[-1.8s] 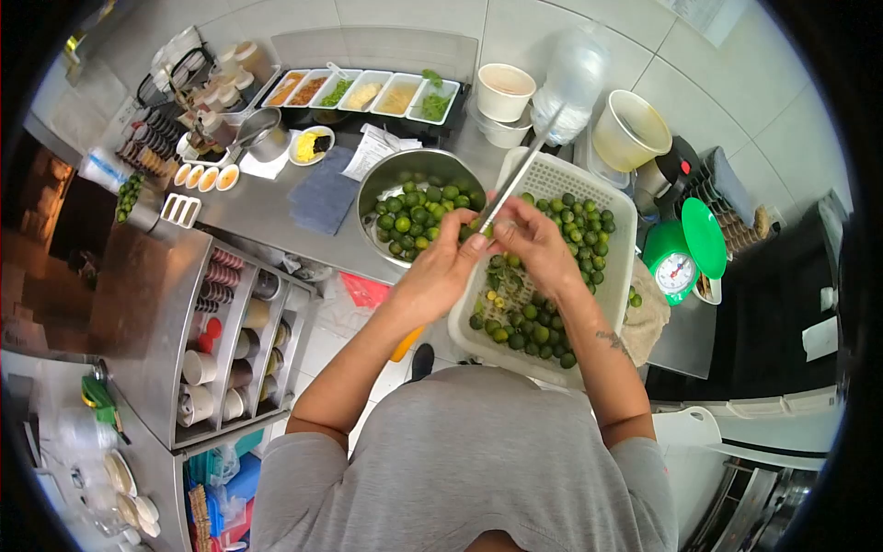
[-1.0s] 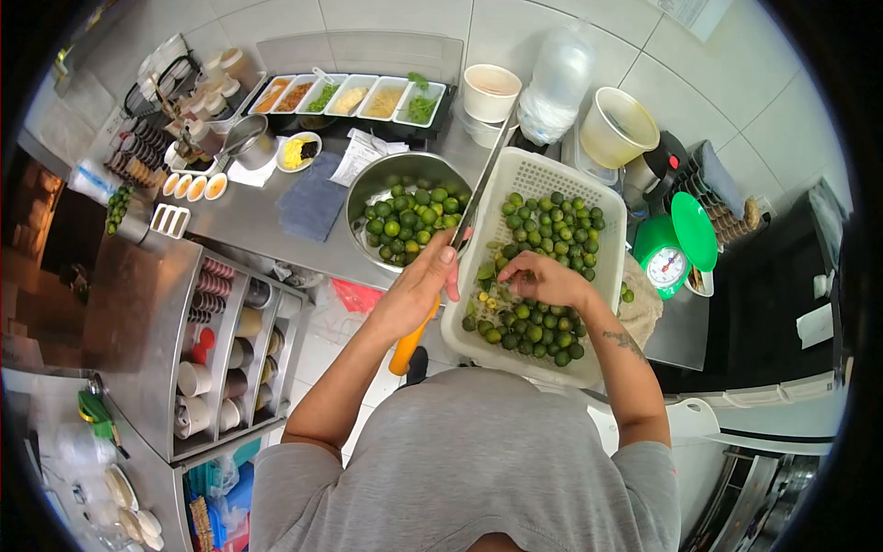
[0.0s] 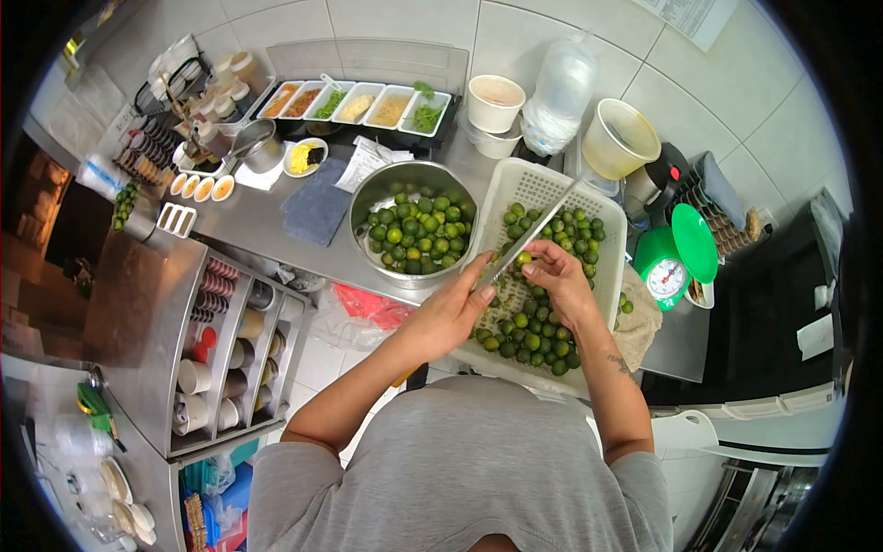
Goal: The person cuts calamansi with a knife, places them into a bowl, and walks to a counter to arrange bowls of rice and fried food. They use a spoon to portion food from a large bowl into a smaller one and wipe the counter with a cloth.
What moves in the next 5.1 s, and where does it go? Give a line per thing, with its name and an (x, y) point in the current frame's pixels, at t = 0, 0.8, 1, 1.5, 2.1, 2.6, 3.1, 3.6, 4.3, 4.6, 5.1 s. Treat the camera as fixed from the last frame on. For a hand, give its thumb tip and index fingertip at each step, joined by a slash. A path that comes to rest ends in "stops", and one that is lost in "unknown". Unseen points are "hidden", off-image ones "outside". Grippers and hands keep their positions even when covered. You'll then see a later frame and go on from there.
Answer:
long knife with orange handle: (497, 272) (500, 278) (502, 275) (473, 249) (483, 258) (516, 281) (511, 294) (506, 274) (422, 236) (466, 262) (507, 292)
green calamansi: (524, 258) (504, 257) (502, 259) (459, 250) hidden hidden hidden hidden hidden hidden hidden
green calamansi: hidden hidden hidden hidden (511, 273) (521, 281) (539, 264) (509, 256) hidden hidden hidden
green calamansi: hidden hidden hidden hidden hidden hidden hidden hidden hidden (509, 284) (526, 260)
left hand: (492, 288)/(486, 252) (495, 298)/(487, 259) (496, 293)/(489, 257) (472, 259)/(454, 249) (471, 274)/(474, 258) (511, 296)/(509, 270) (504, 312)/(499, 280) (501, 291)/(490, 255) (425, 233)/(419, 223) (462, 272)/(461, 256) (497, 316)/(488, 271)
right hand: (526, 268)/(521, 245) (510, 270)/(505, 252) (510, 270)/(504, 252) (488, 293)/(484, 286) (524, 272)/(511, 263) (530, 278)/(521, 268) (545, 269)/(540, 256) (515, 265)/(514, 256) (489, 320)/(480, 310) (522, 281)/(508, 272) (535, 266)/(525, 253)

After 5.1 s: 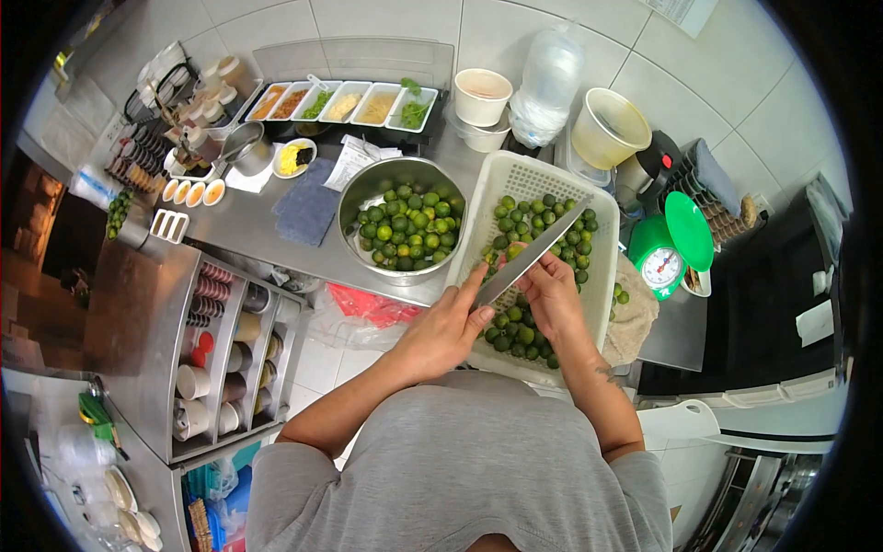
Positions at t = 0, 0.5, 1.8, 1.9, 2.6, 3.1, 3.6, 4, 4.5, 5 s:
long knife with orange handle: (497, 286) (483, 258) (482, 267) (483, 266) (504, 273) (498, 247) (491, 219) (405, 219) (513, 262) (509, 286)
green calamansi: (516, 253) (477, 257) hidden hidden hidden hidden hidden hidden hidden hidden
green calamansi: hidden hidden (522, 255) (524, 254) (515, 247) (490, 242) (471, 231) hidden hidden hidden
left hand: (487, 310)/(477, 265) (482, 272)/(470, 251) (475, 284)/(476, 260) (476, 285)/(476, 259) (492, 301)/(481, 259) (495, 259)/(481, 240) (491, 227)/(467, 224) (409, 219)/(410, 226) (510, 275)/(508, 253) (505, 304)/(496, 263)
right hand: (525, 258)/(515, 246) (490, 264)/(486, 256) (530, 261)/(518, 239) (534, 259)/(519, 237) (524, 252)/(516, 239) (499, 248)/(492, 240) (500, 228)/(487, 222) (505, 270)/(507, 254) (524, 262)/(513, 249) (537, 263)/(532, 250)

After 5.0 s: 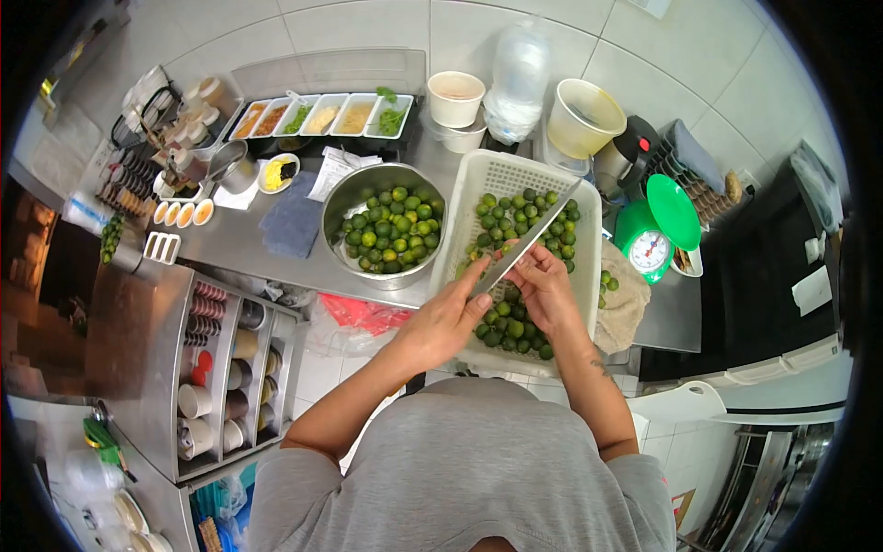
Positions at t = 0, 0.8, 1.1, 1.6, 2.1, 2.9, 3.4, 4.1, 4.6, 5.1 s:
long knife with orange handle: (490, 279) (443, 247) (381, 225) (444, 264) (475, 278) (463, 262) (379, 212) (476, 237) (484, 266) (471, 252)
green calamansi: (498, 257) (436, 263) hidden hidden hidden hidden hidden hidden hidden hidden
green calamansi: hidden hidden hidden (498, 235) (510, 250) (460, 269) hidden hidden hidden hidden
green calamansi: hidden hidden hidden hidden hidden hidden (480, 209) (493, 243) (514, 236) (473, 246)
left hand: (487, 297)/(476, 257) (443, 263)/(433, 256) (387, 225)/(377, 227) (453, 266)/(453, 243) (477, 283)/(475, 258) (466, 277)/(456, 268) (386, 217)/(376, 230) (477, 253)/(482, 236) (483, 286)/(476, 255) (476, 269)/(463, 242)
right hand: (517, 255)/(511, 242) (451, 267)/(448, 257) (488, 222)/(494, 205) (502, 241)/(496, 220) (515, 256)/(508, 241) (471, 277)/(469, 270) (483, 220)/(480, 203) (497, 250)/(493, 237) (516, 241)/(514, 227) (481, 259)/(482, 248)

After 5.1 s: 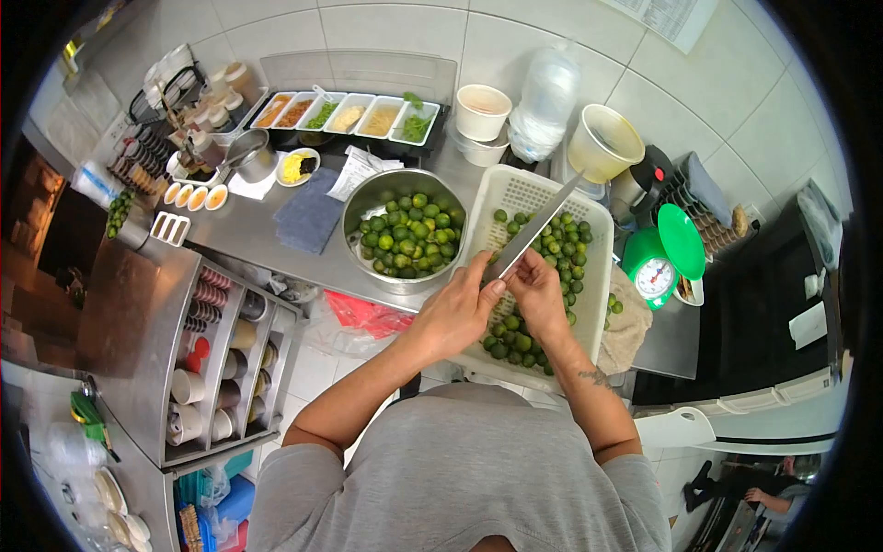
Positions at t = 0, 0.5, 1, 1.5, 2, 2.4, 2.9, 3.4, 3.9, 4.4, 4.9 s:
long knife with orange handle: (502, 265) (415, 227) (468, 243) (493, 266) (449, 229) (437, 222) (540, 305) (576, 481) hidden hidden hidden
green calamansi: (494, 259) (404, 243) hidden hidden hidden hidden hidden hidden hidden hidden hidden
green calamansi: hidden hidden (509, 224) (511, 234) (447, 239) hidden hidden hidden hidden hidden hidden
left hand: (497, 281)/(485, 254) (417, 236)/(407, 239) (467, 258)/(462, 238) (486, 290)/(474, 251) (459, 237)/(444, 228) (442, 233)/(434, 227) (514, 300)/(528, 265) (606, 520)/(596, 513) outside outside outside
right hand: (500, 272)/(501, 262) (500, 214)/(498, 200) (520, 224)/(507, 214) (516, 242)/(513, 226) (458, 244)/(454, 236) (489, 207)/(496, 173) (607, 402)/(630, 389) outside outside outside outside

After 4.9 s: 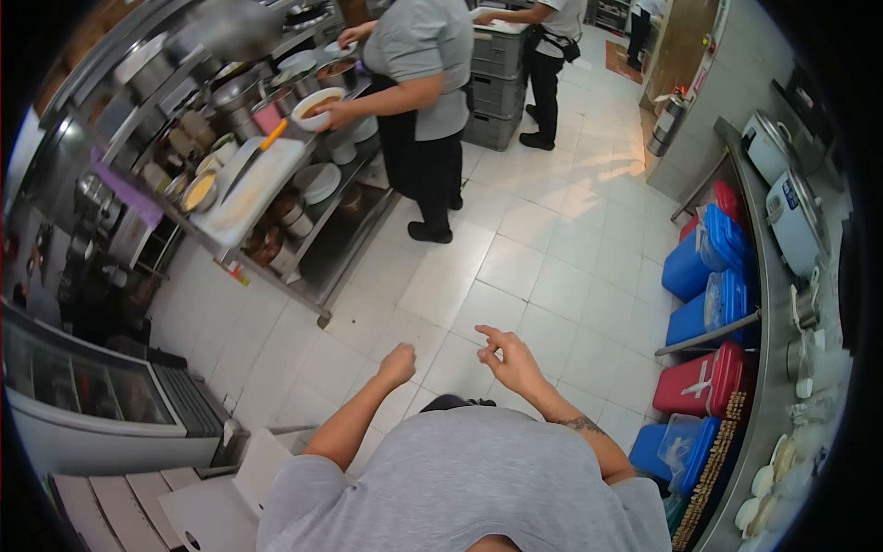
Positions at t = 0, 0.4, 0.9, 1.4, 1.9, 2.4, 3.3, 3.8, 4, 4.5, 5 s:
white squarish bowl: hidden hidden hidden hidden (408, 80) (404, 87) (472, 74) (569, 180) (611, 228) (702, 351) (727, 489)
left hand: (409, 359)/(410, 357) (420, 302)/(419, 299) (534, 148)/(534, 149) (489, 100)/(489, 105) (416, 86)/(409, 86) (403, 89)/(398, 91) (477, 86)/(475, 84) (580, 186)/(574, 188) (614, 227)/(611, 229) (692, 334)/(693, 337) (715, 474)/(718, 473)
right hand: (482, 354)/(477, 331) (542, 202)/(536, 186) (605, 152)/(602, 148) (556, 53)/(552, 49) (503, 31)/(503, 24) (503, 33)/(504, 30) (505, 34)/(504, 25) (516, 89)/(513, 85) (551, 168)/(544, 171) (532, 261)/(527, 270) (459, 413)/(455, 412)

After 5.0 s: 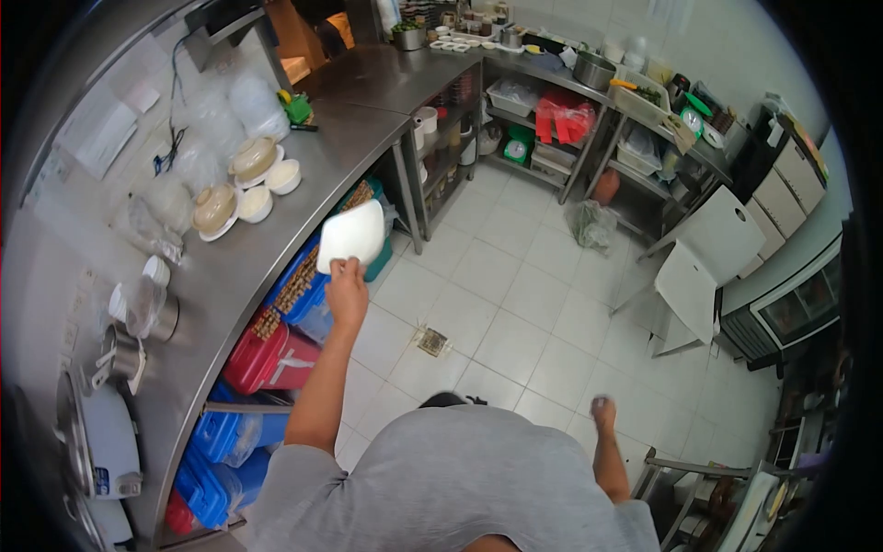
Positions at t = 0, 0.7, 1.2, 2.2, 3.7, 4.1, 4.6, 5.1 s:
long knife with orange handle: (636, 88) (636, 88) (636, 88) (629, 72) (640, 75) (630, 64) (612, 58) (617, 58)
white squarish bowl: (352, 237) (316, 141) (315, 134) stops
green calamansi: hidden hidden hidden (642, 95) (645, 78) (629, 62) (607, 57) hidden
left hand: (361, 269)/(356, 268) (332, 155)/(324, 149) (452, 93)/(448, 99) (625, 73)/(628, 72) (641, 73)/(635, 72) (629, 64)/(624, 63) (612, 55)/(607, 59) (617, 54)/(614, 61)
right hand: (595, 398)/(596, 398) (615, 293)/(612, 295) (646, 208)/(645, 212) (642, 95)/(642, 95) (645, 76)/(644, 76) (630, 65)/(630, 65) (633, 72)/(631, 71) (634, 93)/(633, 91)

